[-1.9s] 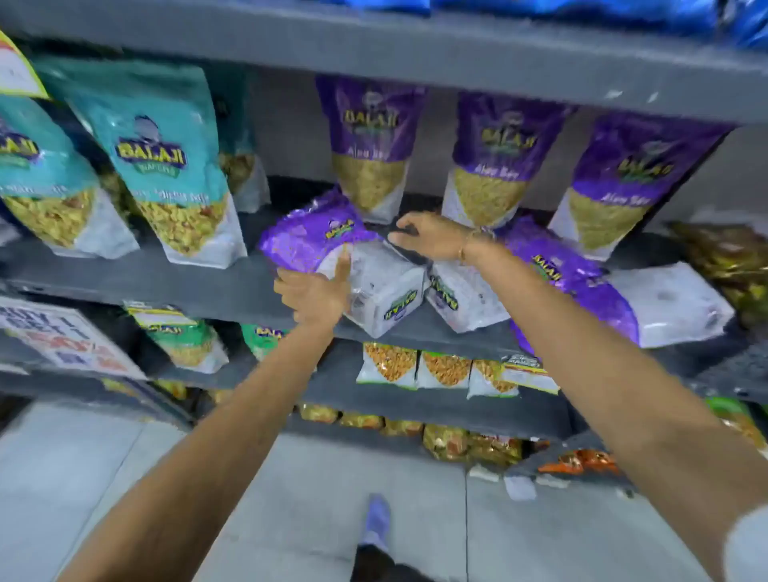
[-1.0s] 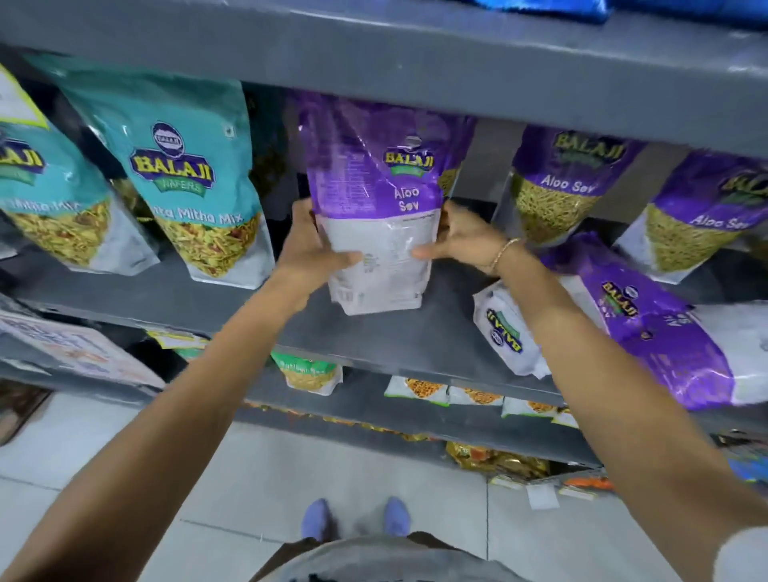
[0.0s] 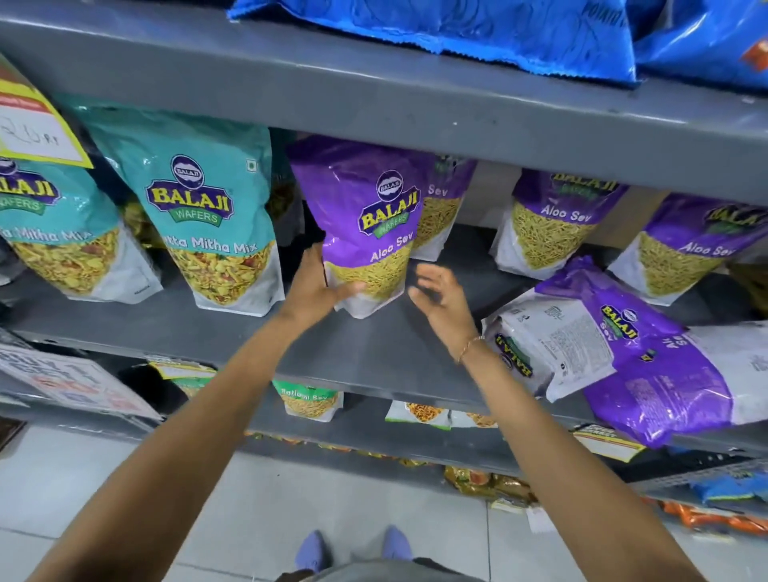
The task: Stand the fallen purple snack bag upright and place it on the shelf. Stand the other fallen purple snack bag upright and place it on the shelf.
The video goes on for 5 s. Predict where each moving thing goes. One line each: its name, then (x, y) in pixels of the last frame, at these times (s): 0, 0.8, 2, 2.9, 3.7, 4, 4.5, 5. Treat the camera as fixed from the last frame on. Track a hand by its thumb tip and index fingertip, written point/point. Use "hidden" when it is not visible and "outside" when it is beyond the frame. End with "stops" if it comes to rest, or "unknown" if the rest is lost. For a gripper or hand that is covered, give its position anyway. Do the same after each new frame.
purple Balaji Aloo Sev snack bag: (366, 222) (371, 233) (334, 238) stops
purple Balaji Aloo Sev snack bag: (582, 330) (582, 330) (587, 338) (540, 248) (525, 241) (528, 252) (540, 271) (540, 271)
left hand: (373, 280)/(340, 252) (356, 316)/(333, 257) (549, 318)/(507, 332) (503, 320)/(474, 290) (483, 308)/(470, 271) (492, 334)/(457, 289) (480, 342)/(441, 318) (740, 432)/(754, 456)
right hand: (408, 296)/(414, 274) (369, 316)/(402, 276) (569, 339)/(555, 362) (521, 323)/(546, 289) (511, 318)/(531, 276) (508, 332)/(528, 289) (545, 353)/(560, 312) (753, 320)/(738, 313)

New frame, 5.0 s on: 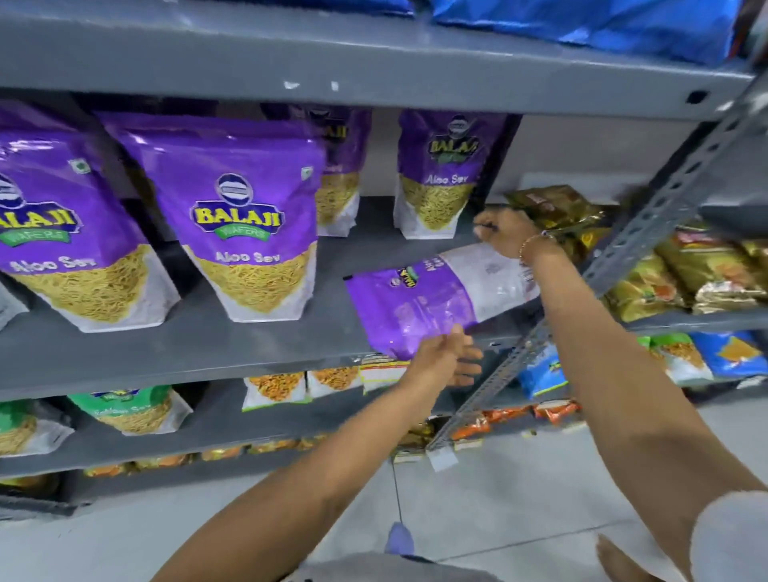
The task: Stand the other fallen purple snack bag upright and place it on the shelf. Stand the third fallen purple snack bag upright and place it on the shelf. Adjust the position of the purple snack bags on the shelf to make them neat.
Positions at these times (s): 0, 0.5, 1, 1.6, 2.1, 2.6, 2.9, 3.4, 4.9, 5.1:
purple Balaji Aloo Sev snack bag: (446, 294) (443, 295) (423, 213) (408, 204) (401, 217) (395, 208) (402, 227) (404, 226) (472, 226) (479, 226)
left hand: (456, 325)/(472, 342) (459, 305)/(443, 322) (408, 250)/(387, 242) (376, 247)/(358, 247) (418, 290)/(367, 261) (396, 270)/(361, 224) (404, 298)/(363, 254) (404, 314)/(365, 261) (458, 308)/(425, 262) (458, 309)/(424, 261)
right hand: (476, 231)/(472, 229) (457, 286)/(463, 263) (446, 254)/(437, 233) (414, 267)/(431, 226) (432, 314)/(424, 285) (399, 281)/(420, 242) (406, 302)/(424, 264) (450, 276)/(446, 267) (527, 228)/(527, 229) (561, 184)/(576, 170)

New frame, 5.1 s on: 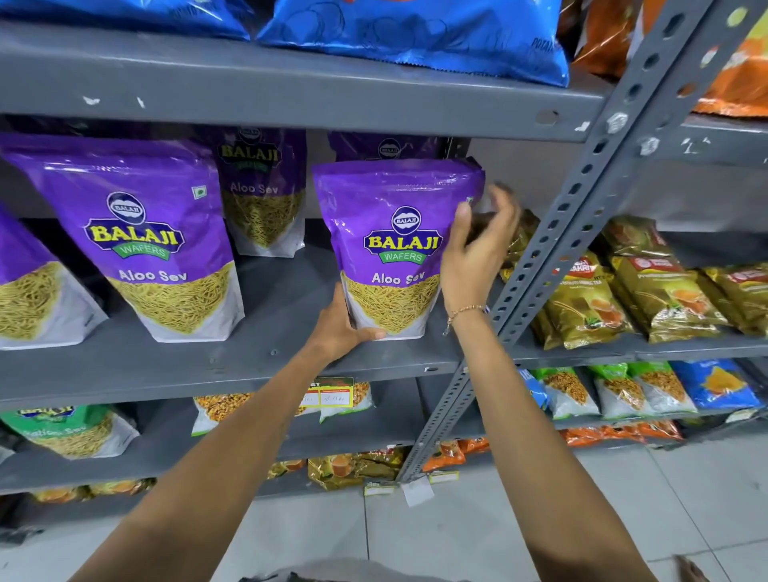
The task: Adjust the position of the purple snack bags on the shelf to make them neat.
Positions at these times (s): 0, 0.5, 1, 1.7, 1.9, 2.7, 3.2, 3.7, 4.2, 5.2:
purple Balaji Aloo Sev snack bag: (30, 282) (30, 282) (30, 282) (30, 282) (30, 282) (30, 282) (30, 282) (30, 282) outside (47, 228)
purple Balaji Aloo Sev snack bag: (138, 238) (138, 238) (138, 238) (240, 236) (246, 236) (241, 237) (228, 235) (221, 235) stops
left hand: (388, 332)/(359, 282) (391, 330)/(361, 281) (144, 313)/(166, 323) (243, 323)/(205, 286) (247, 321)/(208, 285) (246, 322)/(207, 289) (246, 321)/(209, 286) outside (10, 314)/outside (59, 336)/(39, 299)
right hand: (467, 205)/(483, 192) (423, 159)/(418, 152) (250, 303)/(248, 274) (269, 317)/(281, 287) (284, 313)/(297, 285) (217, 275)/(229, 277) (227, 162)/(238, 163) (104, 272)/(78, 257) (68, 313)/(100, 289) outside

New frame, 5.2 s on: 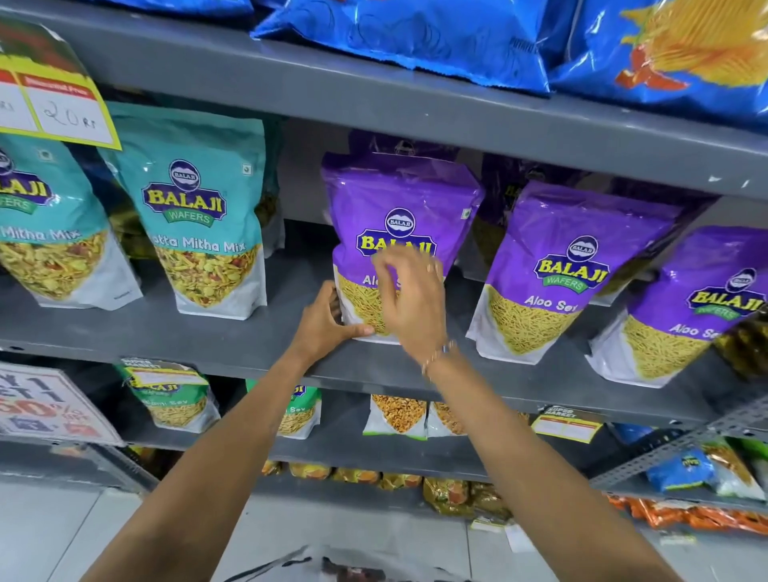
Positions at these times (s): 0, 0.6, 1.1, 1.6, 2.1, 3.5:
purple Balaji Aloo Sev snack bag: (564, 271) (564, 271) (564, 271) (564, 271) (556, 271) (519, 268)
purple Balaji Aloo Sev snack bag: (702, 306) (702, 306) (702, 306) (702, 306) (702, 306) (655, 293)
left hand: (374, 331)/(351, 295) (375, 326)/(351, 291) (376, 327)/(350, 293) (377, 328)/(349, 288) (383, 333)/(352, 292) (519, 343)/(478, 305)
right hand: (382, 265)/(377, 259) (404, 170)/(395, 163) (450, 170)/(443, 166) (563, 286)/(612, 290) (524, 336)/(537, 307) (642, 363)/(670, 335)

